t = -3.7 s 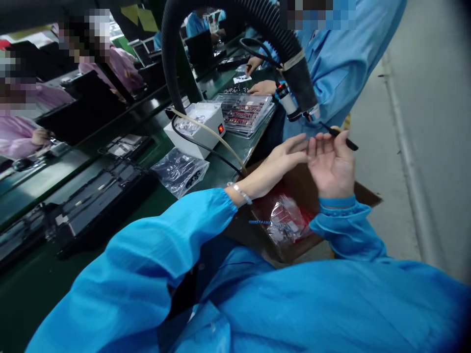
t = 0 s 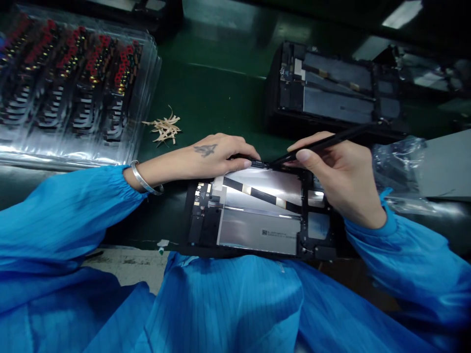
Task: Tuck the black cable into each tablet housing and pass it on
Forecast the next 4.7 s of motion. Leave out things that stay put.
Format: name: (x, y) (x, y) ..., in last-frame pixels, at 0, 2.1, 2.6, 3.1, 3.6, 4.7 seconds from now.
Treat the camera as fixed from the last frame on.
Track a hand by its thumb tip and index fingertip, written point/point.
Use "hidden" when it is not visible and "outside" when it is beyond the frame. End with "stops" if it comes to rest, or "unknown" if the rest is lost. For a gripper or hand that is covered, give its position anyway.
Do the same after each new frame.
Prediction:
black tweezers: (324, 143) (294, 146) (278, 154) (297, 154) (290, 161) (345, 127)
black tablet housing: (263, 211) (280, 234) stops
thin black cable: hidden hidden hidden (247, 98) (263, 176) (260, 149)
beige adhesive backing strip: hidden hidden hidden (258, 133) (270, 131) hidden
left hand: (249, 163)/(260, 163) (105, 24)/(149, 63) (264, 237)/(262, 208) (260, 228)/(263, 215) (259, 156)/(246, 155) (315, 131)/(273, 157)
right hand: (293, 150)/(290, 151) (269, 156)/(256, 165) (248, 174)/(249, 182) (254, 163)/(248, 168) (261, 159)/(257, 171) (294, 128)/(276, 122)

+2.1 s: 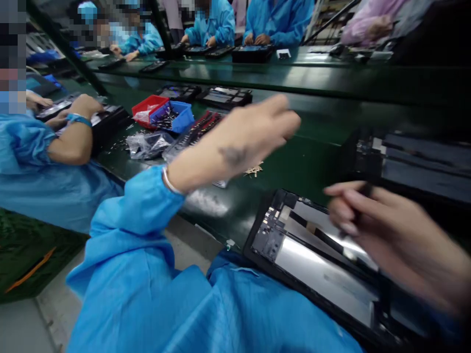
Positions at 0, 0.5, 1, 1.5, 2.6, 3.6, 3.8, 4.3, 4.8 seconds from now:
black tweezers: (366, 194) (352, 200) (371, 204) (364, 210) (421, 194) (461, 216) (451, 219) (425, 225) (402, 231)
thin black cable: hidden hidden (330, 162) (335, 215) (336, 193) (363, 217) (369, 223) (347, 226) (330, 229)
beige adhesive backing strip: hidden hidden (336, 183) (346, 183) hidden hidden hidden hidden hidden
left hand: (276, 133)/(277, 140) (334, 257)/(332, 240) (328, 256)/(331, 250) (335, 197)/(322, 195) (386, 190)/(347, 202) (394, 193)/(365, 194) (372, 198)/(347, 196) (224, 247)/(228, 246) (267, 242)/(272, 232)
right hand: (346, 196)/(332, 201) (325, 205)/(321, 215) (330, 200)/(322, 204) (335, 201)/(329, 210) (368, 185)/(352, 179) (372, 199)/(370, 212) unknown

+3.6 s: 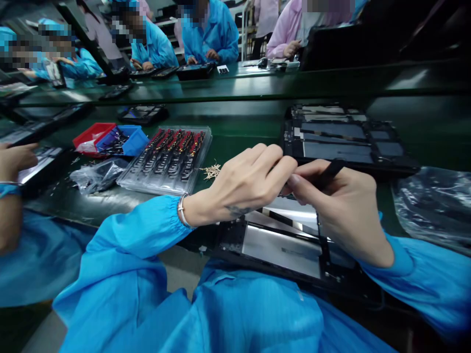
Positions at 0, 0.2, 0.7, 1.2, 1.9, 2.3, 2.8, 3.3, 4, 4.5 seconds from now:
black tweezers: (327, 176) (323, 179) (314, 188) (305, 196) (310, 186) (338, 202) (339, 211) (337, 210) (342, 205) (331, 208)
thin black cable: (278, 193) (280, 196) (273, 203) (266, 209) (270, 160) (289, 193) (298, 207) stops
left hand: (289, 169)/(281, 175) (270, 177)/(269, 179) (196, 256)/(200, 254) (227, 237)/(229, 227) (288, 172)/(281, 181) (267, 193)/(271, 188) (275, 204)/(279, 201) (278, 207)/(281, 205) (275, 204)/(282, 203) (274, 204)/(287, 201)

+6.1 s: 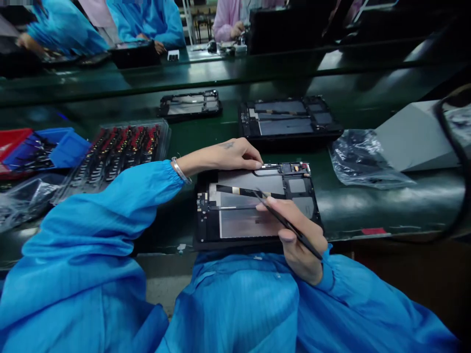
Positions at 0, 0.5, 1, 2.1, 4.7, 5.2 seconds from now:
black tweezers: (291, 227) (370, 204) (391, 178) (374, 173) (426, 186) (426, 186)
black tablet housing: (256, 204) (278, 188) (338, 126) (270, 167) (175, 97) (175, 97)
black tablet housing: (287, 118) (287, 118) (287, 118) (287, 118) (287, 118) (282, 151)
left hand: (261, 167)/(261, 171) (260, 144)/(264, 137) (267, 122)/(239, 158) (253, 152)/(242, 143) unknown
right hand: (277, 234)/(267, 201) (301, 207)/(285, 190) (341, 158)/(334, 147) (307, 204)/(292, 177) (396, 180)/(394, 177) (398, 179)/(394, 177)

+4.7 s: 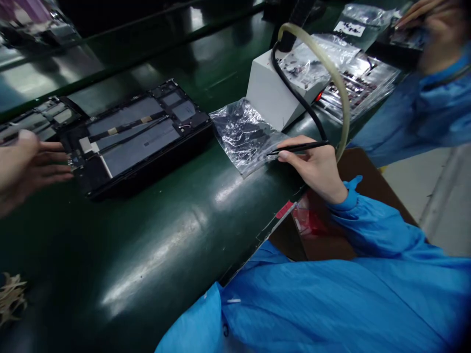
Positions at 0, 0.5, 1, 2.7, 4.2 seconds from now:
black tweezers: (298, 148) (298, 148) (328, 159) hidden (133, 212)
black tablet housing: (136, 135) (141, 200) (148, 299) (182, 252) (198, 258)
right hand: (278, 152)/(277, 148) (278, 152)/(276, 149) (306, 161)/(300, 157) unknown

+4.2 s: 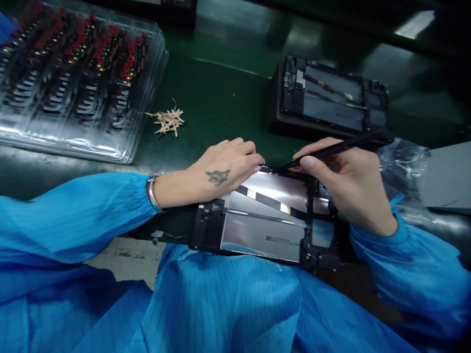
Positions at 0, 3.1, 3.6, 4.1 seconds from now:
left hand: (258, 167)/(257, 165) (132, 77)/(130, 70) (119, 61)/(127, 68) (118, 66)/(131, 72)

